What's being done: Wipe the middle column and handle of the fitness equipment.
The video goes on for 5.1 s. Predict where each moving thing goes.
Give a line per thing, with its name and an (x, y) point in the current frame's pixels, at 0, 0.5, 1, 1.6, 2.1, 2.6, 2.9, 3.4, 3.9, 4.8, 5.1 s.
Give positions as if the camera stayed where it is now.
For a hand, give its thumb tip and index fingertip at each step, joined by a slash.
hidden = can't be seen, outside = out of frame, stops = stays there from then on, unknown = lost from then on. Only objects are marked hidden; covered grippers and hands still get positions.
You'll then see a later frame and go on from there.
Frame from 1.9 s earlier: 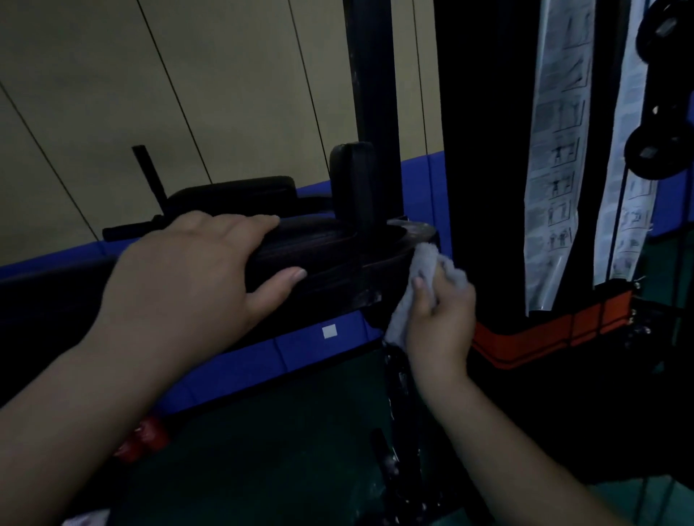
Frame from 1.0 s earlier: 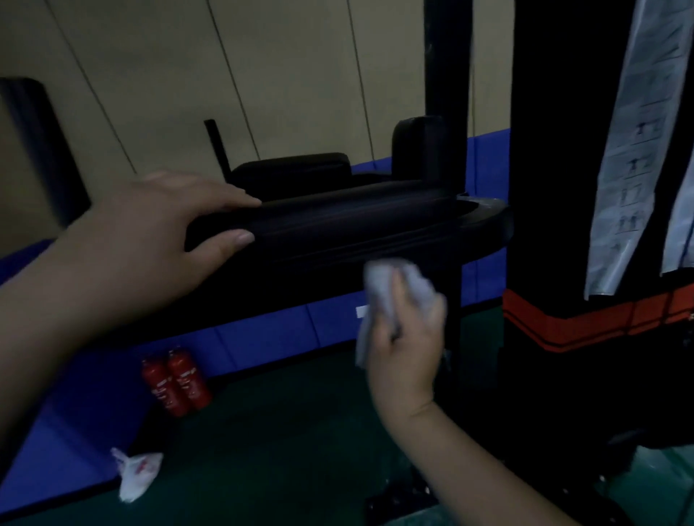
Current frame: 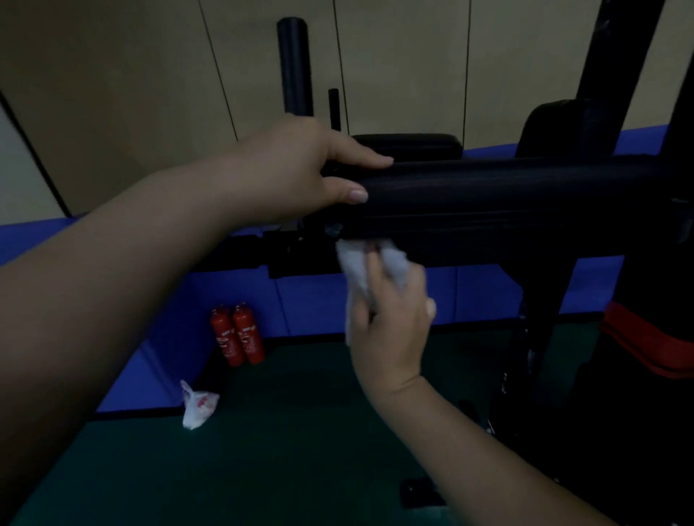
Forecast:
light grey cleaning cloth: (367, 273) (296, 258) (445, 265) outside (690, 208) outside (680, 208) (665, 203) (631, 208) (693, 190) (655, 192)
left hand: (365, 193)/(399, 151) (365, 189)/(392, 150) (437, 184)/(452, 147) (657, 171)/(669, 133) outside/(682, 139) outside/(692, 165) (670, 212)/(642, 187) outside/(629, 178) (688, 173)/(663, 165) (660, 228)/(683, 195) (666, 227)/(683, 196)
right hand: (351, 293)/(364, 245) (295, 294)/(296, 233) (454, 288)/(453, 240) outside (692, 201)/(681, 198) outside/(690, 199) (685, 185)/(669, 182) (650, 199)/(629, 196) (623, 195)/(624, 202) (691, 177)/(680, 188) (649, 188)/(638, 185)

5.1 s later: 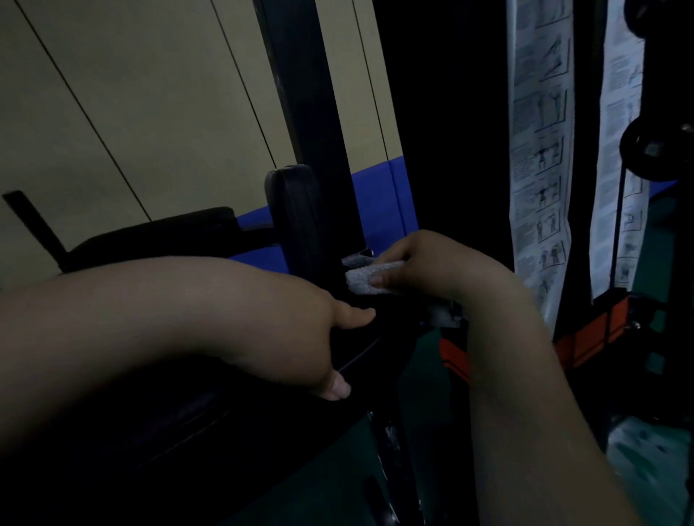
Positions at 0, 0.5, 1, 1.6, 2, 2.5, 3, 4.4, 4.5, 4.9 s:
light grey cleaning cloth: (377, 278) (373, 259) (356, 264) (354, 249) (350, 253) (365, 220) (358, 243) (373, 242) (376, 232) (367, 242)
left hand: (357, 379)/(386, 297) (382, 358)/(389, 296) (385, 342)/(384, 288) (385, 341)/(386, 286) (386, 337)/(383, 283) (385, 338)/(384, 284) (382, 338)/(381, 284) (386, 338)/(385, 286) (386, 338)/(385, 285) (386, 342)/(386, 291)
right hand: (368, 274)/(359, 272) (369, 255)/(372, 259) (353, 263)/(357, 257) (356, 249)/(360, 248) (346, 255)/(339, 250) (372, 226)/(365, 222) (345, 253)/(351, 249) (371, 243)/(374, 239) (369, 233)/(374, 231) (365, 243)/(372, 242)

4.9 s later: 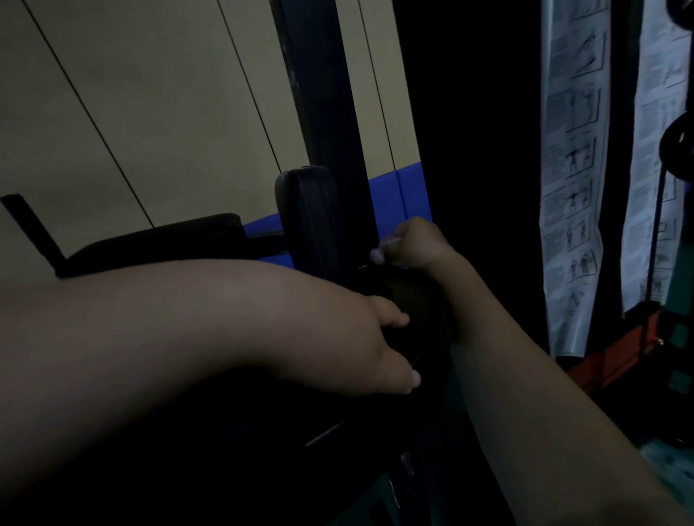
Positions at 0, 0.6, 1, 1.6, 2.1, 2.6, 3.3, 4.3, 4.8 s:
light grey cleaning cloth: (384, 249) (424, 275) (442, 343) (411, 408) (360, 468) (365, 466) outside outside outside
left hand: (426, 363)/(417, 302) (419, 367)/(410, 306) (404, 354)/(395, 332) unknown
right hand: (382, 250)/(389, 249) (428, 257)/(415, 261) (441, 331)/(424, 316) (402, 398)/(405, 365) (350, 438)/(351, 420) (346, 450)/(358, 408) outside outside outside

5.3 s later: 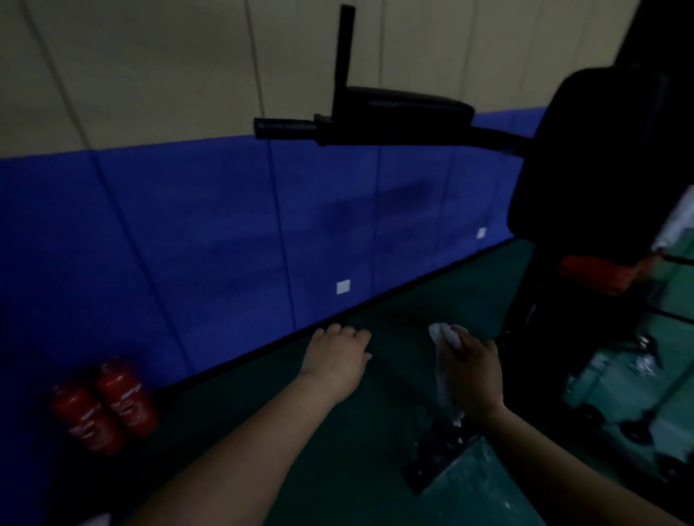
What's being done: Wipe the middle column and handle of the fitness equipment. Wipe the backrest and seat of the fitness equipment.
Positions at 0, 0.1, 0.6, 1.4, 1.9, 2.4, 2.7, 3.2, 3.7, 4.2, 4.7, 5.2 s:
light grey cleaning cloth: (444, 349) (449, 350) (472, 326) (508, 309) (507, 292) (528, 260) (526, 289) (525, 293) (523, 298) (523, 300) (524, 308) (528, 311)
left hand: (368, 347)/(365, 329) (369, 342)/(367, 328) (411, 315)/(414, 301) (458, 285)/(464, 277) (504, 288)/(512, 285) (526, 253)/(524, 247) (519, 285)/(523, 283) unknown
right hand: (439, 339)/(437, 333) (444, 339)/(445, 344) (470, 312)/(469, 330) (507, 302)/(516, 299) (501, 294)/(505, 294) (555, 280)/(559, 269) (557, 262)/(552, 258) unknown

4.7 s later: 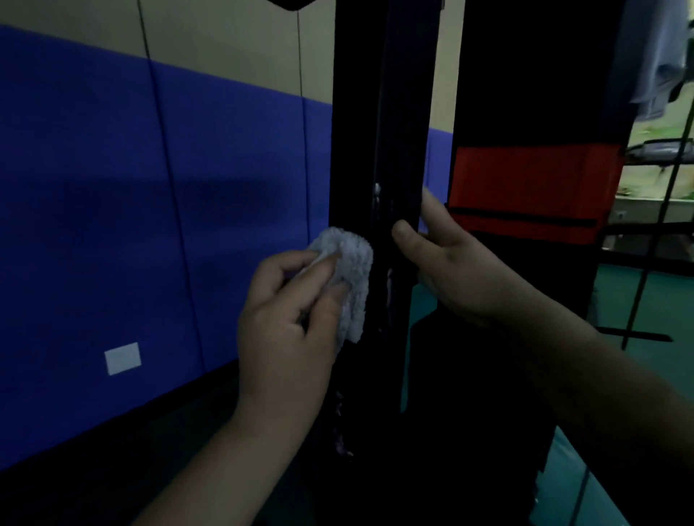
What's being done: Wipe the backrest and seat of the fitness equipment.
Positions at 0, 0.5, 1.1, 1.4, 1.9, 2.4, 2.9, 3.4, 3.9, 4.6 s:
light grey cleaning cloth: (346, 277) (354, 281) (394, 308) (416, 248) (395, 359) (361, 492) (330, 501) (330, 512) outside outside
left hand: (343, 277)/(343, 249) (339, 284)/(357, 251) (396, 341)/(414, 321) (418, 287)/(425, 248) (389, 404)/(412, 367) (358, 513)/(380, 481) (333, 504)/(332, 464) (326, 518)/(333, 498) outside outside
right hand: (391, 226)/(389, 171) (392, 247)/(376, 209) (417, 238)/(377, 233) (427, 237)/(378, 237) (413, 299)/(373, 288) (380, 389)/(367, 358) (380, 392)/(369, 372) (380, 482)/(380, 461) outside/(381, 489) outside

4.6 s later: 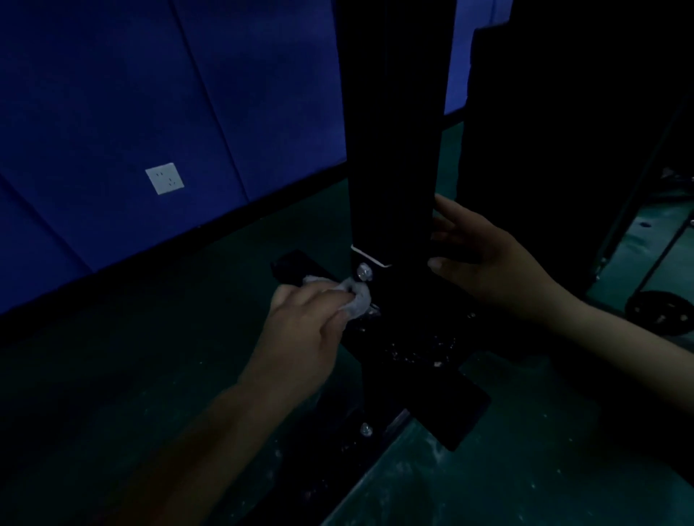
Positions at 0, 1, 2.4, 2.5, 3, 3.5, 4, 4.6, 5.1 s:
light grey cleaning cloth: (347, 296) (401, 345) (280, 274) (269, 283) (286, 308) (305, 293) (327, 289) (390, 333) (469, 426)
left hand: (342, 308)/(350, 300) (377, 344)/(404, 315) (282, 255)/(292, 254) (274, 252)/(282, 262) (284, 306)/(289, 287) (321, 275)/(303, 251) (339, 293)/(340, 263) (399, 348)/(403, 306) (435, 437)/(482, 398)
right hand: (431, 261)/(433, 192) (435, 279)/(432, 203) (385, 324)/(389, 335) (387, 324)/(389, 335) (387, 324)/(391, 336) (388, 323)/(392, 334) (392, 319)/(393, 334) (422, 300)/(422, 289) (426, 299)/(416, 289)

